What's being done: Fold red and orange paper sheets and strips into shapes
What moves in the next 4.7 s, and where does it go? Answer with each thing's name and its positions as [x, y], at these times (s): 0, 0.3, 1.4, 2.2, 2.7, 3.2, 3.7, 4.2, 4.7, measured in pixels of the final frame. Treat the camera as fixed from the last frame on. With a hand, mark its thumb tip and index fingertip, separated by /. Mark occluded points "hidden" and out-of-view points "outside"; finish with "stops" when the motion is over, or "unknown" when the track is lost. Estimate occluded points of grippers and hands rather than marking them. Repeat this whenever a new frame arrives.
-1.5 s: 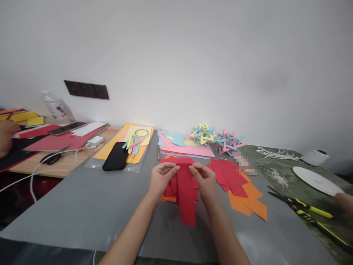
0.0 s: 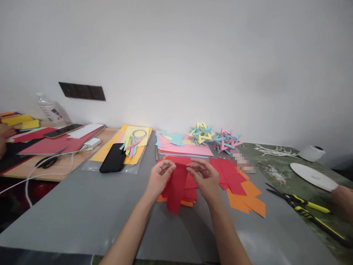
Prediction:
folded red paper strip: [176, 188] [180, 190] [181, 189] [185, 192] [185, 192] [186, 195] [186, 195] [185, 196] [184, 192]
right hand: [190, 170]/[192, 161] [192, 169]/[196, 156] [188, 169]/[189, 168] [189, 169]/[190, 168] [188, 169]/[187, 169] [188, 169]/[189, 167] [188, 170]/[191, 169] [188, 170]/[189, 168] [191, 170]/[188, 168]

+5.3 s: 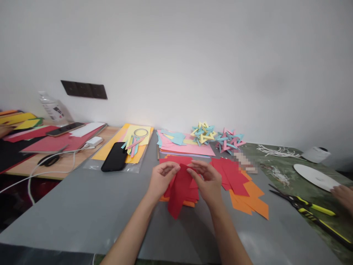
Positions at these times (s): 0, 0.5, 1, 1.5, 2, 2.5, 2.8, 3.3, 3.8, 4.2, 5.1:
right hand: [191, 171]/[192, 162] [189, 170]/[187, 166] [189, 170]/[187, 166] [190, 169]/[188, 168] [192, 170]/[190, 166] [194, 169]/[193, 169] [194, 169]/[192, 169] [194, 169]/[193, 167] [192, 171]/[192, 165] [192, 172]/[192, 166] [193, 169]/[193, 169]

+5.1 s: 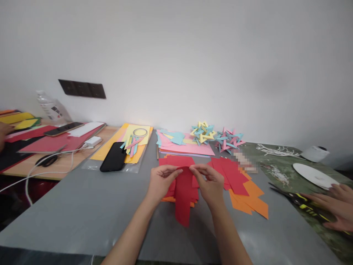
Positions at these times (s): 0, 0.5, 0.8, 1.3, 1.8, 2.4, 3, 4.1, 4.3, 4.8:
folded red paper strip: [184, 194] [181, 194] [183, 196] [183, 190] [183, 185] [179, 182] [180, 179] [182, 176] [179, 173] [181, 171]
right hand: [193, 169]/[193, 169] [189, 172]/[189, 169] [191, 171]/[188, 171] [191, 168]/[190, 167] [188, 169]/[186, 174] [185, 171]/[183, 171] [184, 170]/[184, 171] [187, 169]/[184, 173] stops

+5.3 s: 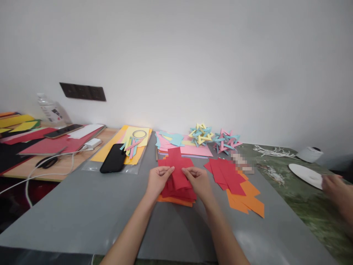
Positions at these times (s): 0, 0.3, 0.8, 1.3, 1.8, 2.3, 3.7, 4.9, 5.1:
folded red paper strip: [177, 168] [178, 168] [179, 165] [176, 162] [176, 162] [174, 160] [177, 157] [181, 166] [177, 169]

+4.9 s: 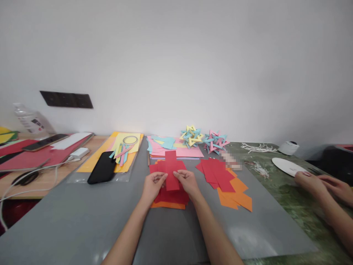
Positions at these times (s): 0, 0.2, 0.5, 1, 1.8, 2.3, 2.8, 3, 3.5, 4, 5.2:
folded red paper strip: [172, 170] [168, 173] [170, 177] [171, 183] [172, 191] [175, 190] [172, 180] [166, 174] [166, 167] [165, 162] [141, 169]
left hand: [168, 176]/[166, 177] [167, 176]/[164, 176] [167, 176]/[164, 176] [166, 176]/[165, 176] [168, 177]/[167, 177] [171, 179]/[170, 181] [168, 176]/[166, 179] [165, 174]/[163, 177] [167, 175]/[164, 179] [168, 176]/[164, 177] [159, 169]/[159, 166]
right hand: [174, 173]/[174, 177] [173, 174]/[172, 178] [174, 174]/[172, 178] [174, 174]/[173, 177] [176, 172]/[175, 173] [179, 169]/[177, 169] [175, 172]/[172, 175] [173, 174]/[169, 177] [173, 173]/[171, 177] [173, 173]/[171, 175] [189, 165]/[188, 161]

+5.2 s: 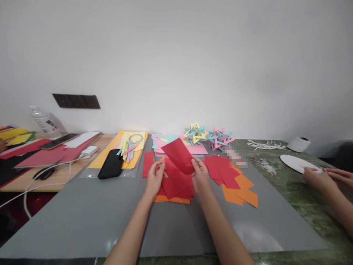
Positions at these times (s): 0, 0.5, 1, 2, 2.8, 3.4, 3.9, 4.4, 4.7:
red square paper sheet: [179, 155] [172, 171] [171, 169] [180, 168] [170, 173] [173, 173] [174, 174] [177, 178] [179, 176]
stack of red and orange paper: [175, 184] [175, 184] [175, 184] [175, 184] [175, 184] [175, 184] [175, 184] [172, 203] [172, 202]
left hand: [164, 165]/[164, 162] [165, 165]/[165, 163] [162, 165]/[162, 166] [170, 170]/[171, 167] [160, 171]/[161, 168] [174, 179]/[176, 169] [173, 179]/[163, 168] [171, 182]/[167, 168] [171, 179]/[163, 164]
right hand: [193, 161]/[192, 157] [190, 162]/[190, 157] [188, 164]/[186, 164] [197, 162]/[197, 164] [176, 175]/[174, 169] [184, 172]/[185, 163] [187, 173]/[188, 167] [190, 171]/[194, 167] [189, 170]/[190, 165]

